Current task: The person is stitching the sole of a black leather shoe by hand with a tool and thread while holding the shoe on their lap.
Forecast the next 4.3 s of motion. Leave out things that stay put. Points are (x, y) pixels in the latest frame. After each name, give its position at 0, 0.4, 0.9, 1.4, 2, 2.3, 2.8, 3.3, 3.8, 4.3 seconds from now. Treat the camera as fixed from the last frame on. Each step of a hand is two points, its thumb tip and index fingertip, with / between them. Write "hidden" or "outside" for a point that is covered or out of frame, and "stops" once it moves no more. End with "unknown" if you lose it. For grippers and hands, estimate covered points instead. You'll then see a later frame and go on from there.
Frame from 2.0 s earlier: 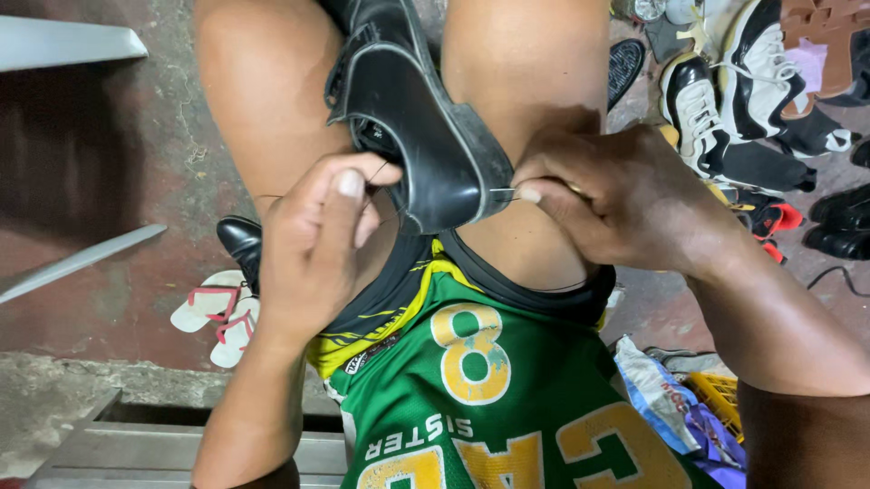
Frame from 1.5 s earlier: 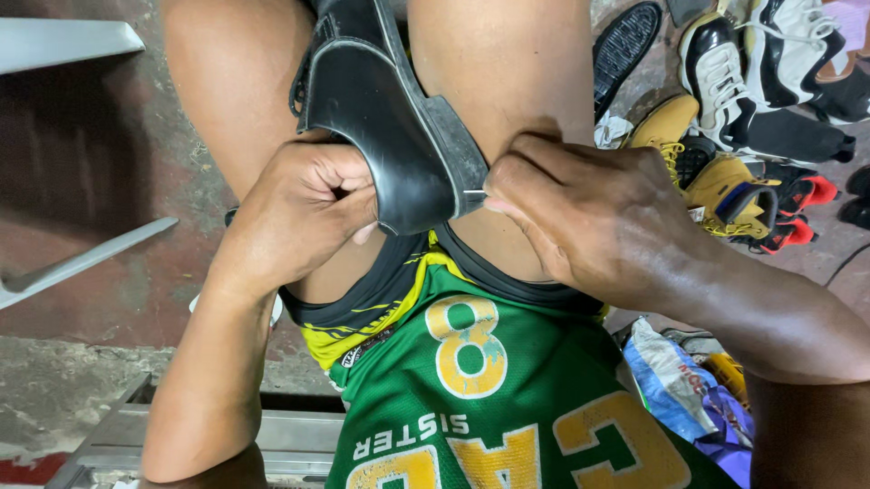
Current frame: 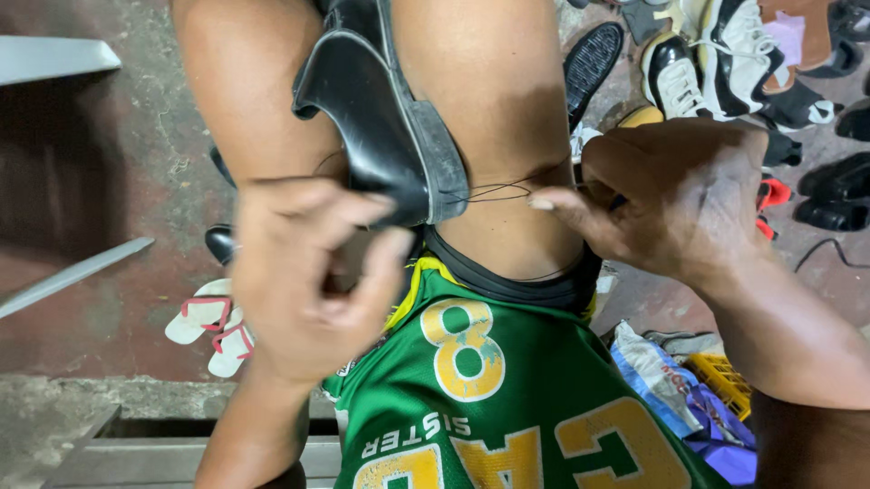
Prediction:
black leather shoe: (381, 111) (381, 111) (381, 111) (381, 111) (381, 111) (385, 122) (387, 102) (411, 104) (407, 109) (393, 117)
stitching awl: (574, 189) (555, 212) (607, 219) (583, 216) (554, 212) (507, 196) (506, 182) (533, 173) (593, 200) (604, 161)
black thread: (495, 192) (506, 187) (511, 227) (470, 256) (515, 137) (536, 117) (310, 200) (361, 182) (529, 149) (523, 181)
left hand: (387, 226)/(367, 199) (458, 212)/(451, 201) (424, 236)/(435, 162) (481, 264)/(385, 120) (355, 188)/(348, 152) (391, 183)/(399, 181) (222, 203)/(186, 253) (319, 175)/(312, 150) (395, 188)/(379, 190) (384, 200)/(407, 180)
right hand: (542, 202)/(618, 195) (496, 237)/(547, 195) (554, 241)/(567, 236) (697, 33)/(696, 35) (524, 222)/(515, 162) (442, 236)/(463, 148) (440, 211)/(458, 143) (464, 205)/(486, 137) (544, 237)/(547, 103) (555, 174)/(566, 187)

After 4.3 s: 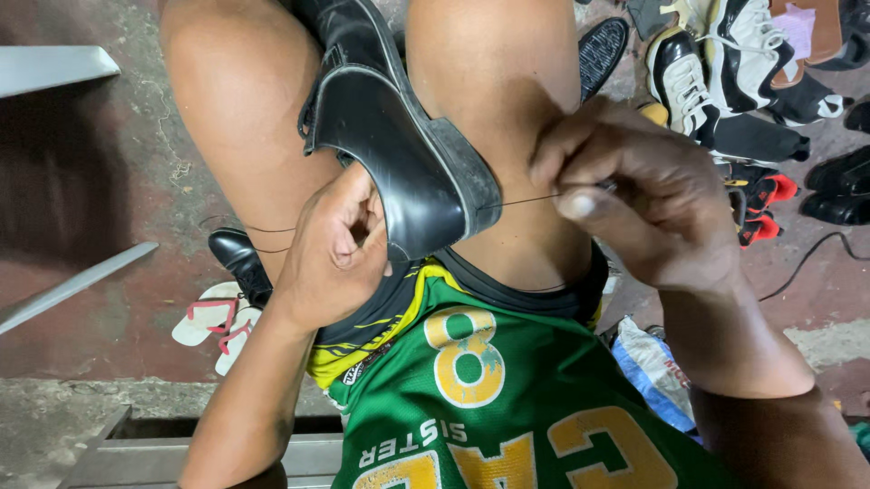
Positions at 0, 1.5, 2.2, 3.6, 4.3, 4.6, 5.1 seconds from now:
black leather shoe: (391, 136) (385, 119) (379, 129) (395, 146) (410, 125) (410, 125) (382, 135)
stitching awl: (605, 186) (601, 173) (520, 239) (506, 231) (569, 193) (543, 188) (503, 218)
black thread: (523, 201) (534, 188) (545, 176) (282, 238) (316, 218) (342, 218) (568, 157)
left hand: (385, 216)/(407, 196) (414, 207)/(414, 197) (421, 211)/(410, 200) (394, 216)/(380, 227) (275, 252)/(238, 214) (323, 254)/(317, 249) (393, 213)/(381, 225)
right hand: (555, 200)/(566, 210) (600, 187)/(591, 158) (533, 244)/(503, 215) (502, 227)/(534, 229) (531, 197)/(548, 186) (520, 201)/(539, 188) (500, 223)/(516, 216)

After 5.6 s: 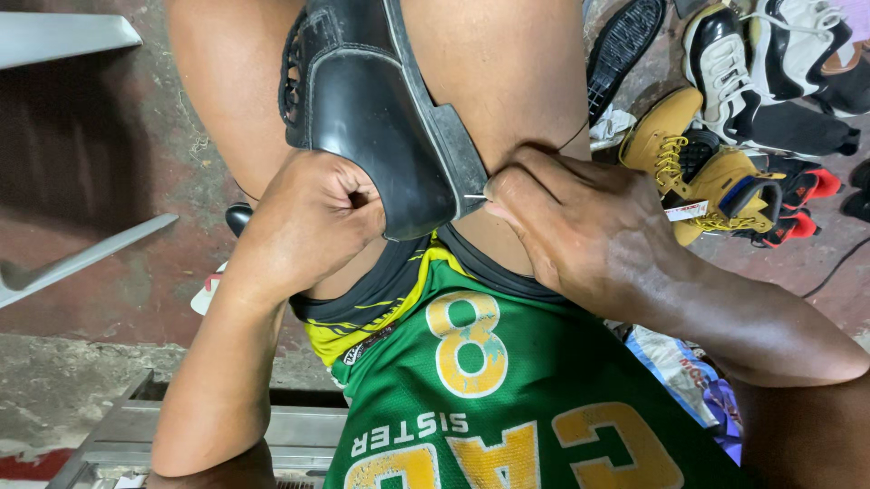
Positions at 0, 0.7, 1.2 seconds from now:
black leather shoe: (374, 115) (368, 118) (361, 97)
stitching awl: (495, 198) (551, 177) (579, 200)
black thread: (571, 137) (519, 168) (503, 190)
left hand: (380, 209)/(376, 220) (394, 194)/(387, 196) (468, 254)/(441, 219)
right hand: (491, 209)/(504, 199) (503, 210)/(596, 182) (543, 213)/(614, 208)

